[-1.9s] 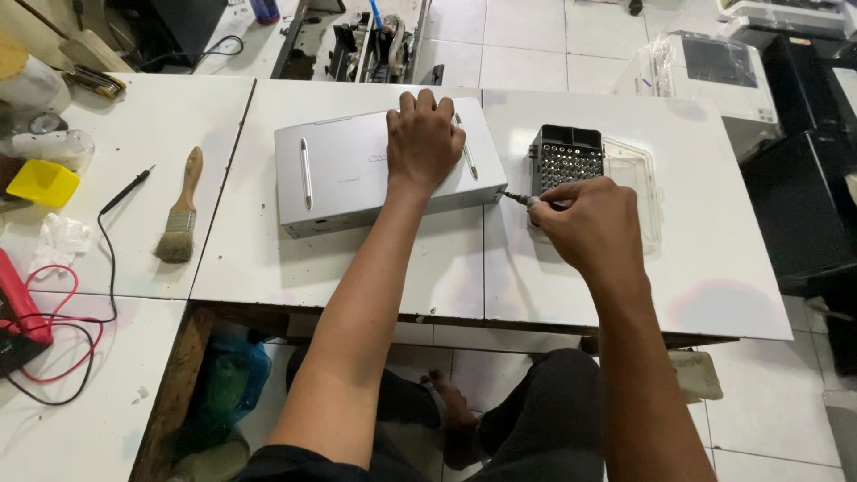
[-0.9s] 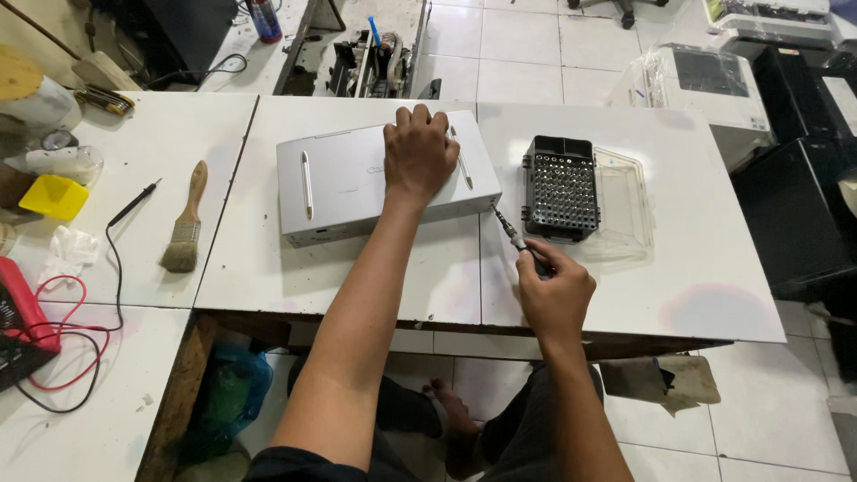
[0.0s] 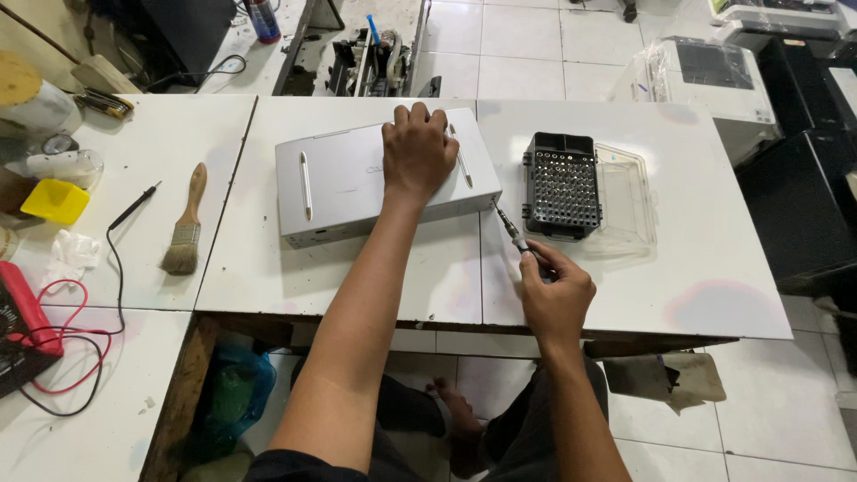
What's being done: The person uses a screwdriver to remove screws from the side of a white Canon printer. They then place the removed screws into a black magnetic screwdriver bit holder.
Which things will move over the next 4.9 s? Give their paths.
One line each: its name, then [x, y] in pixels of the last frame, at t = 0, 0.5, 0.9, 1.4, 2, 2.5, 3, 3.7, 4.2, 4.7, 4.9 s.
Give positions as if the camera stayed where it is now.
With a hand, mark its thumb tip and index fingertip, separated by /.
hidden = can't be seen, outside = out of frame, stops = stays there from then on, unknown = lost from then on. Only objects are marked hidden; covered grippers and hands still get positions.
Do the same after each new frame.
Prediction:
right hand: [527, 254]/[526, 240] [529, 251]/[517, 248] [504, 251]/[521, 238] [528, 248]/[539, 234] [513, 254]/[538, 236] [517, 245]/[538, 231] [523, 245]/[539, 228] [524, 243]/[542, 226] [512, 251]/[542, 228] [515, 244]/[541, 227] [523, 246]/[556, 223]

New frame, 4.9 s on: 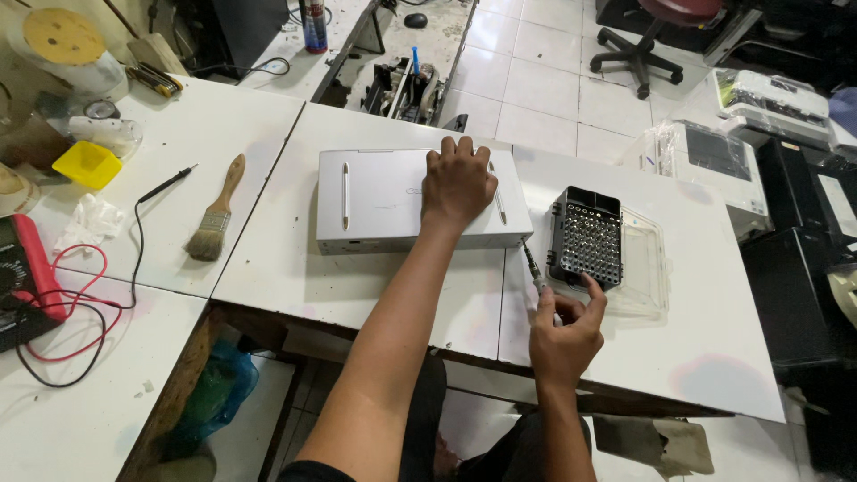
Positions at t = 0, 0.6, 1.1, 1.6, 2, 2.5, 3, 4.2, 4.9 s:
right hand: [547, 290]/[582, 274] [543, 291]/[567, 275] [546, 292]/[565, 276] [535, 290]/[571, 278] [537, 287]/[563, 278] [534, 293]/[572, 270] [534, 291]/[546, 279] stops

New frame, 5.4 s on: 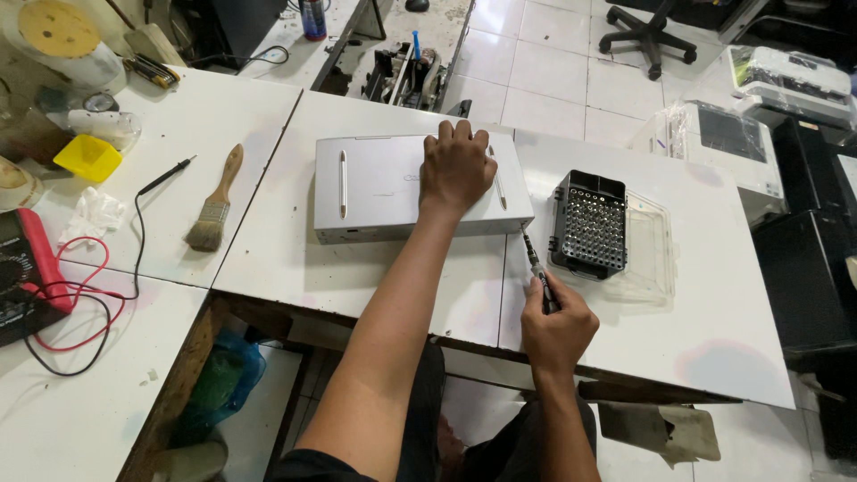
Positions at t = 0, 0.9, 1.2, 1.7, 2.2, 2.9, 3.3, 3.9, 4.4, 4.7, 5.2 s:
right hand: [537, 279]/[545, 271] [549, 275]/[534, 283] [530, 280]/[545, 270] [529, 281]/[543, 268] [534, 281]/[546, 269] [541, 276]/[550, 269] [541, 276]/[553, 273] [559, 274]/[553, 267] [551, 275]/[557, 272] [561, 272]/[554, 274] [541, 275]/[559, 272]

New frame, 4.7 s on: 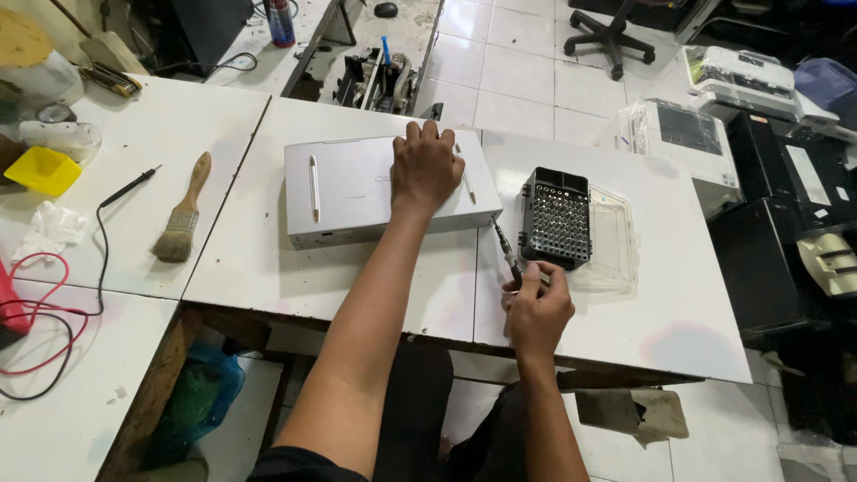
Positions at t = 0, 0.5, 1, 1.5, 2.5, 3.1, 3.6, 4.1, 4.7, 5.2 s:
left hand: [449, 155]/[446, 145] [448, 154]/[446, 143] [448, 153]/[445, 143] [447, 153]/[445, 144] [448, 153]/[445, 143] [448, 153]/[446, 142] [448, 154]/[447, 142] [456, 149]/[434, 132] stops
right hand: [530, 265]/[524, 267] [511, 269]/[528, 265] [519, 276]/[527, 259] [523, 266]/[508, 272] [504, 268]/[528, 261] [504, 273]/[530, 254] [514, 263]/[526, 261] stops

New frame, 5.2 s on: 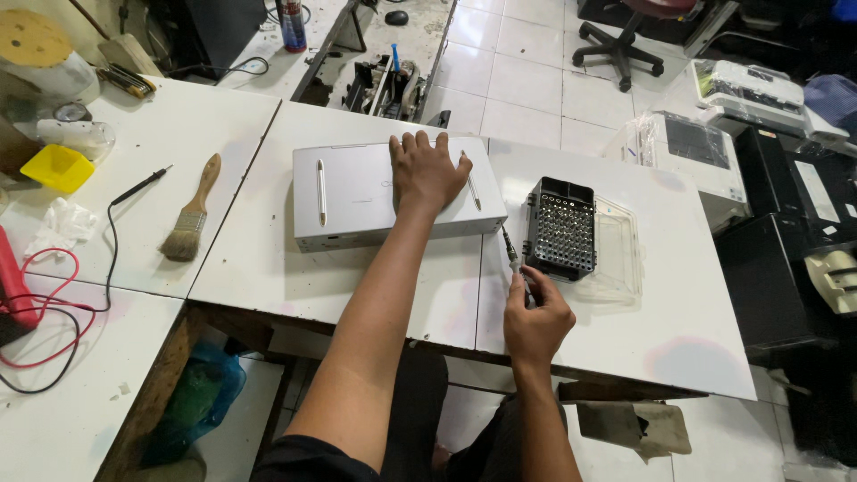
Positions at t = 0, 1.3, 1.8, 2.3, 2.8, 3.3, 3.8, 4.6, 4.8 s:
gray and black screwdriver: [516, 264] [516, 262] [514, 264] [492, 274] [537, 264] [541, 277] [538, 274] [541, 278] [545, 278]
small metal screwdriver bit: hidden hidden hidden [473, 242] [530, 220] [510, 183] [547, 217] hidden hidden
left hand: [462, 155]/[441, 138] [463, 155]/[441, 139] [464, 154]/[441, 139] [462, 156]/[442, 141] [516, 201]/[511, 196] [510, 169]/[511, 171] [546, 219]/[544, 220] [562, 227]/[563, 223] [556, 227]/[570, 218]
right hand: [519, 276]/[521, 266] [519, 273]/[521, 262] [517, 273]/[518, 263] [491, 279]/[492, 270] [543, 286]/[544, 272] [544, 287]/[546, 274] [541, 292]/[544, 278] [543, 292]/[546, 278] [548, 293]/[548, 281]

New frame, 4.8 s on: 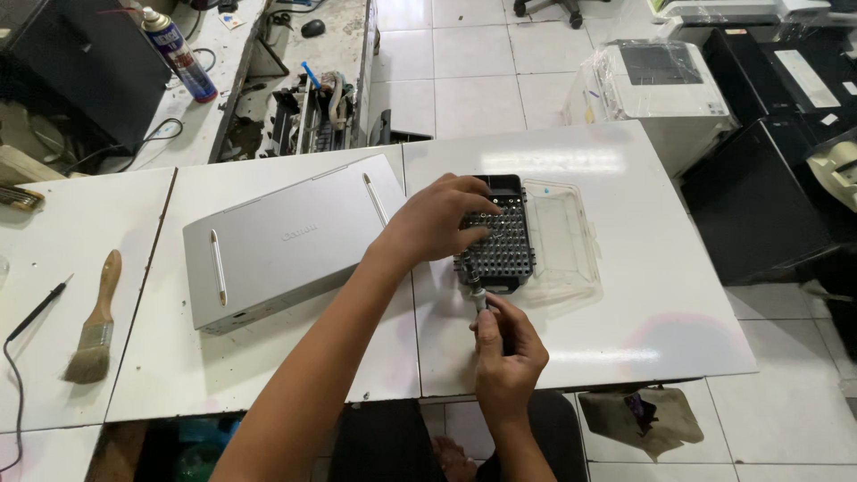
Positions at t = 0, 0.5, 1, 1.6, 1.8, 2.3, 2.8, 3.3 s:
gray and black screwdriver: [481, 297] [552, 210] [518, 183] [521, 182] [523, 177] [525, 169] stops
black bit case with clear lid: [495, 234] [496, 248] [477, 243] [464, 242] [461, 235] [472, 228] stops
left hand: [484, 232]/[499, 217] [471, 248]/[477, 230] [456, 218]/[465, 195] [435, 201]/[450, 186] [424, 194]/[433, 168] [447, 215]/[457, 199] [438, 213]/[457, 193] [430, 203]/[447, 179]
right hand: [486, 314]/[485, 299] [539, 219]/[548, 211] [505, 197]/[508, 214] [487, 210]/[510, 214] [487, 203]/[512, 208] [490, 193]/[514, 197] stops

